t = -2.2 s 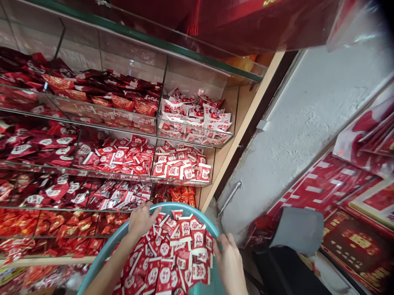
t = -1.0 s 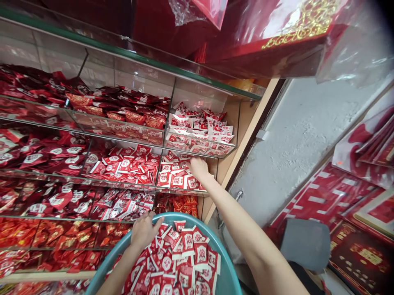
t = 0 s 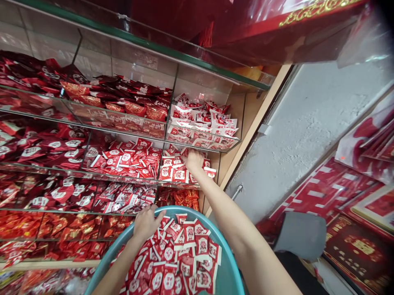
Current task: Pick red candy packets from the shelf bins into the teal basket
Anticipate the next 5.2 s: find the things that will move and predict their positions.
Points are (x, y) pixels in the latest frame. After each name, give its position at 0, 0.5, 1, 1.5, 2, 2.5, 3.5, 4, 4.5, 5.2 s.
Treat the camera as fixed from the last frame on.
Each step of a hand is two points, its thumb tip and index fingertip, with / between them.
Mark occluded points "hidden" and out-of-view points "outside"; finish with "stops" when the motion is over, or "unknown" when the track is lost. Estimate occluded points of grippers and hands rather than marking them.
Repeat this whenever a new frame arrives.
right hand: (183, 156)/(189, 155) (187, 179)/(189, 172) (195, 218)/(196, 213) (198, 218)/(197, 212) (194, 217)/(194, 213) (193, 179)/(193, 175) (194, 156)/(195, 155) (198, 155)/(197, 154) unknown

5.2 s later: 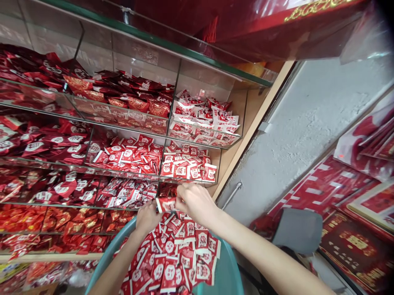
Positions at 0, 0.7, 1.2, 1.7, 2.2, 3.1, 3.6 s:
teal plastic basket: (167, 261) (167, 259) (167, 260) (169, 262) (167, 262) (152, 289) outside
red candy packet with white edges: (167, 205) (182, 210) (186, 213) (184, 214) stops
left hand: (164, 207)/(159, 207) (165, 205)/(159, 207) (165, 205)/(159, 207) (166, 206)/(160, 206) (166, 206)/(159, 209) (145, 217)/(138, 218) (113, 239)/(104, 244)
right hand: (179, 196)/(180, 198) (189, 206)/(188, 208) (194, 207)/(194, 209) (194, 211)/(192, 211) (221, 221)/(222, 216) (211, 238)/(205, 239) (192, 229)/(187, 233)

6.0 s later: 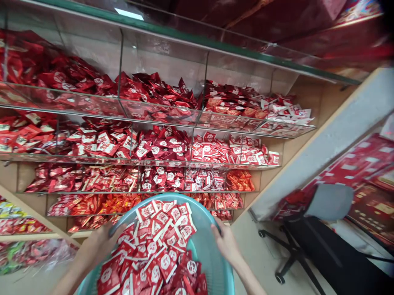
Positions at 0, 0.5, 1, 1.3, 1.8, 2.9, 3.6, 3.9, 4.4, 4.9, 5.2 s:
teal plastic basket: (161, 254) (180, 256) (130, 255) (112, 258) (104, 250) (122, 244) (149, 244) (153, 235) (153, 228) (154, 226) (156, 226)
right hand: (212, 224)/(210, 217) (198, 201)/(197, 200) (164, 198)/(167, 204) (148, 198)/(153, 202) (132, 195)/(140, 200) (143, 192)/(151, 197) (171, 190)/(176, 193) (176, 191)/(177, 189) (174, 195)/(174, 187) stops

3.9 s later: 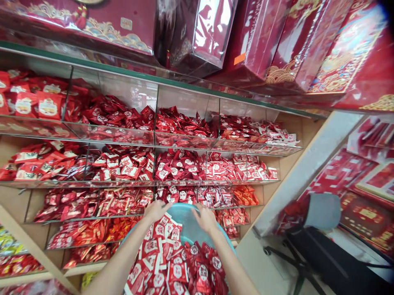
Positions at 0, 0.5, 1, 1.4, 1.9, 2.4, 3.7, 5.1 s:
teal plastic basket: (177, 258) (175, 251) (175, 248) (176, 248) (174, 249) (170, 248) hidden (176, 251)
dark red candy packet with round white logo: hidden hidden hidden hidden hidden (176, 171) (171, 204) (169, 206)
right hand: (194, 209)/(193, 207) (191, 213)/(190, 205) (191, 211)/(189, 203) (191, 213)/(189, 204) (185, 182)/(181, 182) (171, 168)/(171, 171) (175, 209)/(178, 211) (175, 207)/(176, 211)

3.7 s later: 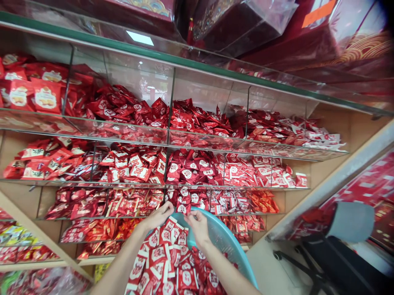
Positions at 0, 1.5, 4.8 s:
teal plastic basket: hidden (189, 263) outside
right hand: (187, 215)/(190, 217) (188, 213)/(189, 217) outside/(218, 280)

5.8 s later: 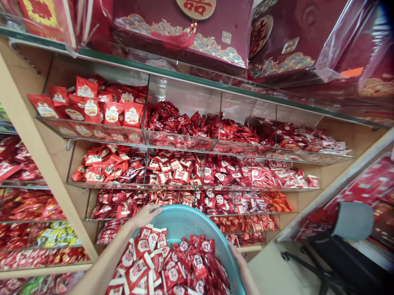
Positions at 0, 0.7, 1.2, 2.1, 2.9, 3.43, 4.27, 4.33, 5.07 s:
red candy packet with cream label: hidden hidden (199, 176) (202, 196) (197, 203) (182, 231) (178, 237) stops
left hand: (164, 209)/(163, 214) (163, 207)/(163, 212) (163, 207)/(163, 212) (164, 205)/(165, 208) stops
right hand: (235, 244)/(228, 239) (200, 175)/(199, 178) (202, 177)/(201, 181) (215, 196)/(214, 197) (213, 209)/(211, 210) (187, 227)/(190, 231) unknown

